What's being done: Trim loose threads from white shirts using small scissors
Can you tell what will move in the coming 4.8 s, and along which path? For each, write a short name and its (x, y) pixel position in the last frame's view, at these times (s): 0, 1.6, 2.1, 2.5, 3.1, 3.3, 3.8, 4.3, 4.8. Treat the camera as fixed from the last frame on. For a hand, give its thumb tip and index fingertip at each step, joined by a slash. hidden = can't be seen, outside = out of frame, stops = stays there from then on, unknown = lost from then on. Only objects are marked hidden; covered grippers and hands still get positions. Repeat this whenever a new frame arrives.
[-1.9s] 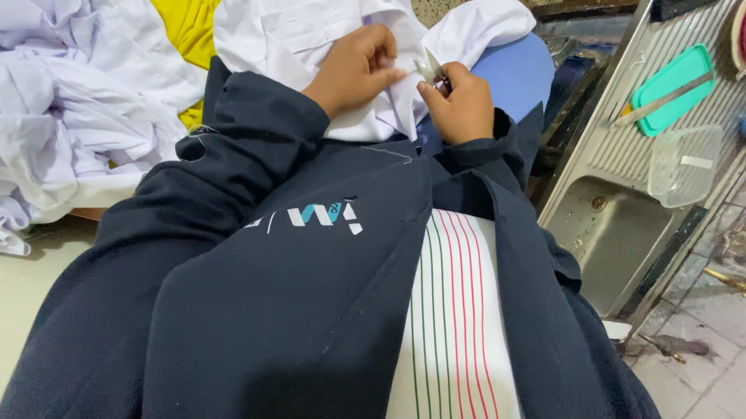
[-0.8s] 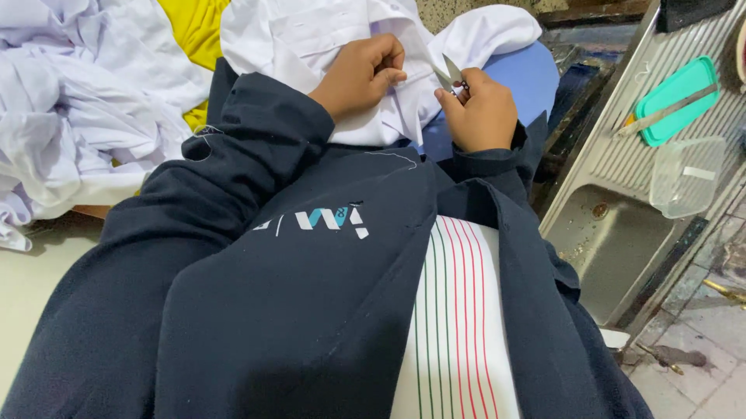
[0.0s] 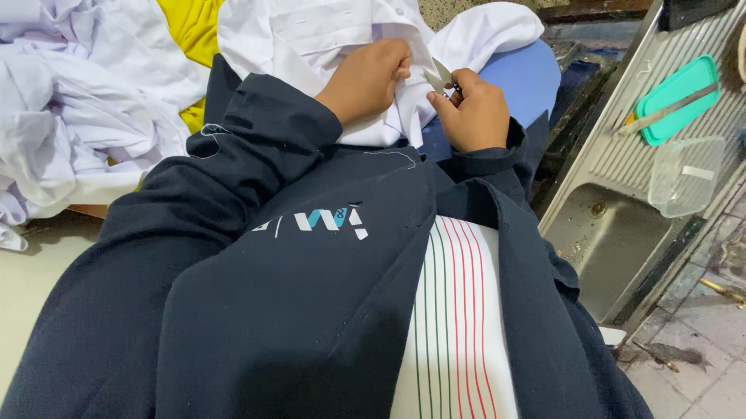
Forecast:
white shirt: (367, 56) (359, 57) (376, 44) (384, 48) (375, 48) (373, 48) (358, 48) (346, 38) (339, 36)
small thread scissors: (448, 84) (406, 86) (512, 81) (523, 69) (466, 79) (411, 86) (434, 38) (399, 70) (408, 64)
left hand: (392, 74)/(398, 74) (344, 26)/(330, 13) (416, 61)/(422, 67) (366, 18)/(370, 41) outside (363, 21)/(354, 18) outside outside (309, 39)/(297, 36)
right hand: (430, 97)/(452, 93) (384, 94)/(397, 62) (486, 58)/(487, 65) (469, 74)/(493, 59) (453, 64)/(455, 53) (402, 77)/(395, 68) (409, 43)/(417, 18) (383, 83)/(382, 73) (396, 73)/(402, 76)

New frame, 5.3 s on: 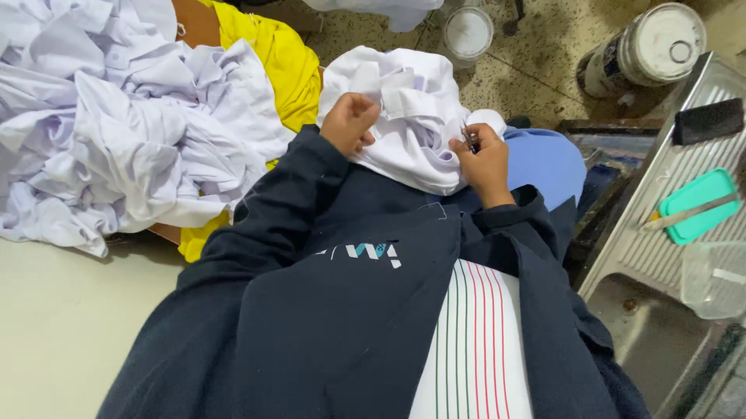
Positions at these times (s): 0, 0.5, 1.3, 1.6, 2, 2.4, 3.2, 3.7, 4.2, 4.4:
white shirt: (402, 116) (397, 113) (386, 102) (386, 107) (390, 109) (391, 107) (393, 109) (398, 106) stops
small thread scissors: (470, 139) (468, 137) (389, 112) (401, 109) (417, 112) (410, 133) (411, 134) (417, 136) stops
left hand: (378, 109)/(370, 107) (378, 105)/(376, 118) (378, 129)/(386, 129) (380, 126)/(385, 130) (392, 120)/(382, 122) (386, 121)/(384, 131) (394, 113)/(395, 105) (393, 102)/(397, 97) (401, 99)/(399, 98) (398, 96)/(400, 97)
right hand: (455, 140)/(465, 132) (455, 140)/(463, 133) (390, 128)/(407, 121) (397, 119)/(411, 119) (408, 121)/(424, 117) (406, 146)/(419, 132) (402, 144)/(420, 139) (406, 142)/(424, 139) stops

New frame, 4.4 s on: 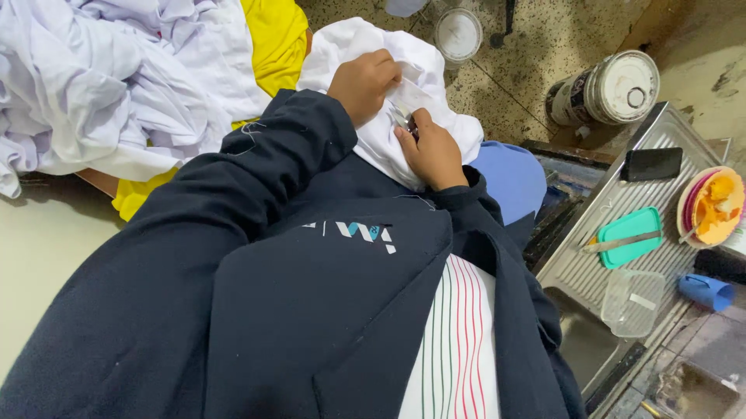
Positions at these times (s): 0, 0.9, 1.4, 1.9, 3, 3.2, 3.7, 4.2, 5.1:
white shirt: (390, 90) (389, 91) (389, 91) (387, 90) (391, 91) (392, 91) (393, 93) (393, 97) (395, 114)
small thread scissors: (408, 122) (407, 99) (407, 98) (410, 97) (413, 103) (414, 103) (399, 112) (405, 119) (488, 165)
left hand: (392, 80)/(394, 82) (386, 74)/(386, 74) (369, 53)/(369, 60) (375, 79)/(371, 73) (384, 86)/(380, 86) (381, 91)/(378, 88) (376, 94)/(371, 94) (372, 83)/(369, 87) (377, 99)/(362, 66)
right hand: (398, 131)/(414, 130) (404, 111)/(420, 110) (404, 109)/(419, 107) (404, 110)/(420, 109) (407, 115)/(421, 112) (409, 115)/(422, 112) (397, 126)/(411, 115) (406, 130)/(415, 127) (453, 173)/(463, 158)

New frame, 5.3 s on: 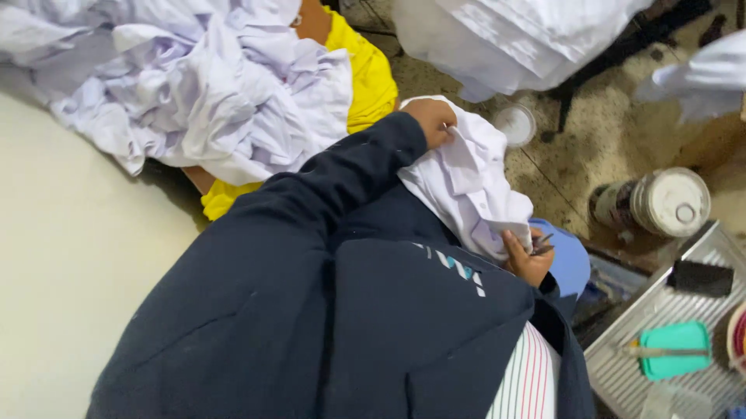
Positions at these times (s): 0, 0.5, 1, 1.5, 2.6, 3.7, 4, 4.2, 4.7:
white shirt: (466, 177) (503, 171) (509, 173) (519, 172) (493, 165) (485, 167) (487, 165) (483, 164) (494, 166)
small thread scissors: (540, 246) (530, 251) (522, 263) (524, 259) (511, 242) (528, 241) (532, 235) (511, 240) (490, 254)
left hand: (452, 137)/(453, 127) (517, 180)/(513, 169) (506, 196)/(513, 177) (494, 220)/(513, 209) (476, 222)/(480, 206) (486, 221)/(488, 212) (482, 203)/(484, 195) (477, 202)/(479, 195) (486, 219)/(495, 213)
right hand: (505, 235)/(518, 234) (538, 225)/(537, 209) (536, 235)/(529, 236) (537, 245)/(525, 240) (505, 219)/(507, 228) (510, 220)/(513, 223) (508, 219)/(516, 220) (492, 225)/(494, 223) (497, 223)/(495, 232)

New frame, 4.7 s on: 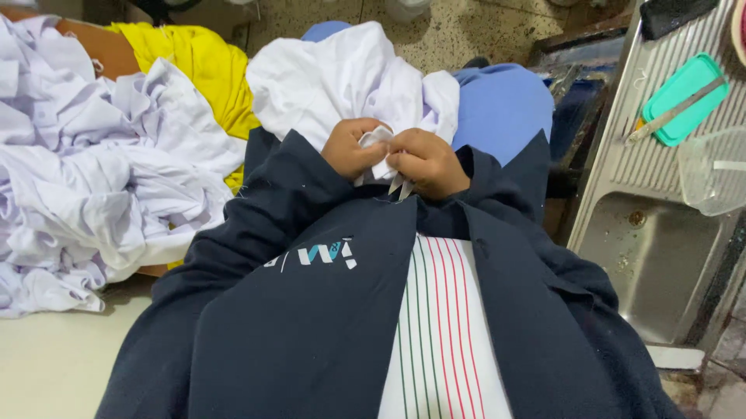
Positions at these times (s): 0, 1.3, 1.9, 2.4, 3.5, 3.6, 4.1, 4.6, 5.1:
white shirt: (350, 93) (353, 95) (354, 94) (355, 94) (347, 105) (328, 95) (332, 91) (307, 88) (331, 83)
small thread scissors: (402, 186) (416, 152) (419, 147) (418, 145) (462, 114) (464, 107) (431, 109) (430, 113) (424, 123)
left hand: (389, 144)/(393, 132) (391, 158)/(388, 139) (391, 154)/(392, 136) (389, 150)/(385, 142) (304, 111)/(307, 100) (222, 98)/(219, 90) (318, 142)/(298, 111) (202, 142)/(191, 130) (303, 40)/(298, 40)
right hand: (388, 152)/(394, 161) (400, 141)/(405, 145) (401, 144)/(401, 140) (398, 144)/(403, 140) (449, 100)/(437, 115) (455, 92)/(445, 105) (410, 117)/(411, 90) (415, 124)/(406, 111) (404, 131)/(402, 125)

